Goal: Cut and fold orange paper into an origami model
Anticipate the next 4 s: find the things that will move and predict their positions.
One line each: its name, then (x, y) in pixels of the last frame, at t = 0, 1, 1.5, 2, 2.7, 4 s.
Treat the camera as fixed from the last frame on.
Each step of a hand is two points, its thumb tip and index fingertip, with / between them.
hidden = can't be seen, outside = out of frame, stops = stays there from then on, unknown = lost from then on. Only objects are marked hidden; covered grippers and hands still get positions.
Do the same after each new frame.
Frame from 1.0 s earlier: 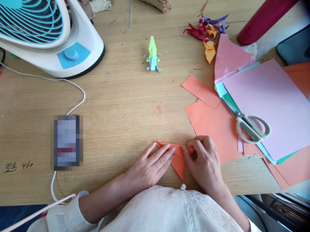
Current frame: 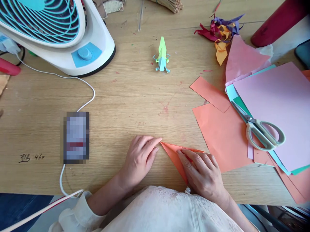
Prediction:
left hand: (156, 148)/(163, 140) (161, 141)/(160, 145) (160, 141)/(160, 144) (161, 143)/(161, 145) (162, 142)/(161, 144) (150, 152)/(163, 145)
right hand: (189, 163)/(179, 153) (189, 165)/(176, 152) (189, 165)/(174, 150) (188, 166)/(174, 150) (186, 166)/(172, 149) (183, 162)/(168, 147)

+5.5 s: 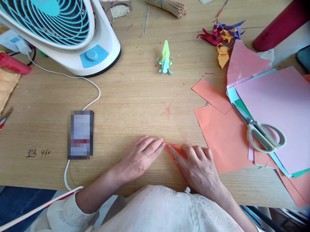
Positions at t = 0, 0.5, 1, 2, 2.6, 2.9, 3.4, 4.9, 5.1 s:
left hand: (154, 153)/(166, 145) (157, 158)/(167, 147) (154, 157)/(168, 147) (157, 158)/(169, 148) (156, 158)/(170, 148) (157, 157)/(170, 148) (158, 160)/(171, 149) (167, 161)/(179, 152) (169, 162)/(183, 153)
right hand: (183, 160)/(169, 145) (182, 159)/(170, 146) (189, 153)/(191, 144) (190, 147)/(195, 155) (192, 147)/(194, 151) stops

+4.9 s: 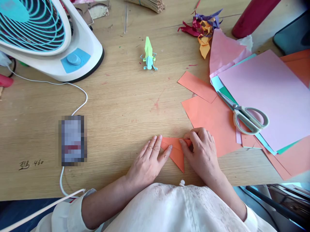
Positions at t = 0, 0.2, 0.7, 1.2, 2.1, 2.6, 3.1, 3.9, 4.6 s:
left hand: (160, 156)/(171, 145) (163, 157)/(174, 145) (168, 161)/(175, 148) (172, 163)/(176, 148) (181, 174)/(183, 149) (180, 174)/(182, 150) (178, 173)/(181, 150) (181, 181)/(185, 151) (174, 157)/(180, 151)
right hand: (184, 139)/(186, 143) (183, 139)/(186, 142) (186, 139)/(187, 142) (203, 141)/(199, 139) unknown

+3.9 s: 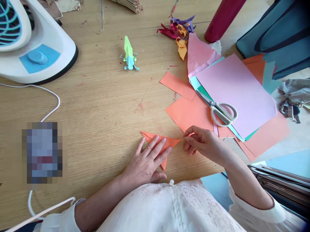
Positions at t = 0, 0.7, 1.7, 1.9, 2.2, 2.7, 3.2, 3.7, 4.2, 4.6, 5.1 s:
folded orange origami paper: (162, 146) (163, 147) (168, 143) (167, 142) (166, 142) (168, 144) (169, 147) (170, 148) (170, 150) (170, 151) (169, 148)
left hand: (169, 178)/(171, 148) (160, 156)/(166, 149) (167, 141)/(162, 144) (168, 140)/(162, 143) (169, 139)/(165, 143) (167, 140)/(161, 146) (166, 143)/(159, 149) (165, 144)/(158, 150) (165, 145)/(159, 150) (166, 146)/(159, 152) (165, 143)/(159, 149)
right hand: (185, 139)/(185, 140) (177, 143)/(178, 143) (172, 141)/(175, 145) (171, 140)/(174, 144) (170, 141)/(174, 144) (172, 141)/(174, 143) (173, 141)/(174, 144) (171, 142)/(172, 144) (175, 140)/(176, 143) (174, 140)/(175, 144) (178, 136)/(177, 140)

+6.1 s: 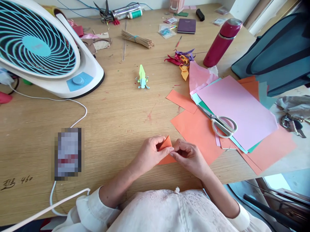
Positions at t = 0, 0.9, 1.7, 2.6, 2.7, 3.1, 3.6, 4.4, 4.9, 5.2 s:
folded orange origami paper: (166, 151) (163, 159) (175, 149) (171, 144) (171, 144) (173, 141) (172, 143) (165, 149) stops
left hand: (172, 148)/(162, 152) (169, 140)/(166, 146) (171, 148)/(165, 153) (158, 137)/(153, 140) (157, 135)/(154, 140) (152, 129)/(153, 133) (162, 138)/(156, 142) (165, 145)/(163, 147) (163, 143)/(163, 142) (164, 143)/(166, 138)
right hand: (170, 151)/(174, 157) (169, 155)/(177, 161) (176, 147)/(172, 147) (177, 144)/(184, 152) (177, 143)/(184, 152) (179, 143)/(185, 151) (179, 143)/(184, 151) (171, 149)/(174, 153) (172, 147)/(173, 149) (175, 148)/(173, 142)

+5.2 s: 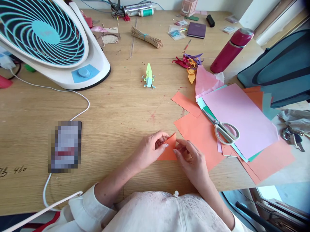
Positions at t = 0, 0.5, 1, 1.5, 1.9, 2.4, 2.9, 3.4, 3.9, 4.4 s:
folded orange origami paper: (168, 150) (162, 151) (164, 147) (169, 146) (171, 146) (169, 147) (170, 145) (172, 145) stops
left hand: (166, 144)/(169, 140) (164, 138)/(165, 138) (164, 137)/(169, 135) (162, 140)/(168, 137) (167, 153)/(173, 143) (158, 155)/(177, 138) (154, 151)/(172, 134) (155, 139)/(156, 143) (155, 142)/(156, 143) (169, 143)/(174, 142)
right hand: (177, 150)/(176, 144) (172, 159)/(167, 150) (175, 156)/(170, 150) (175, 154)/(173, 145) (173, 156)/(171, 145) (174, 154)/(172, 144) (177, 153)/(175, 142) (181, 149)/(179, 140) (180, 149)/(177, 141) (178, 150)/(176, 144)

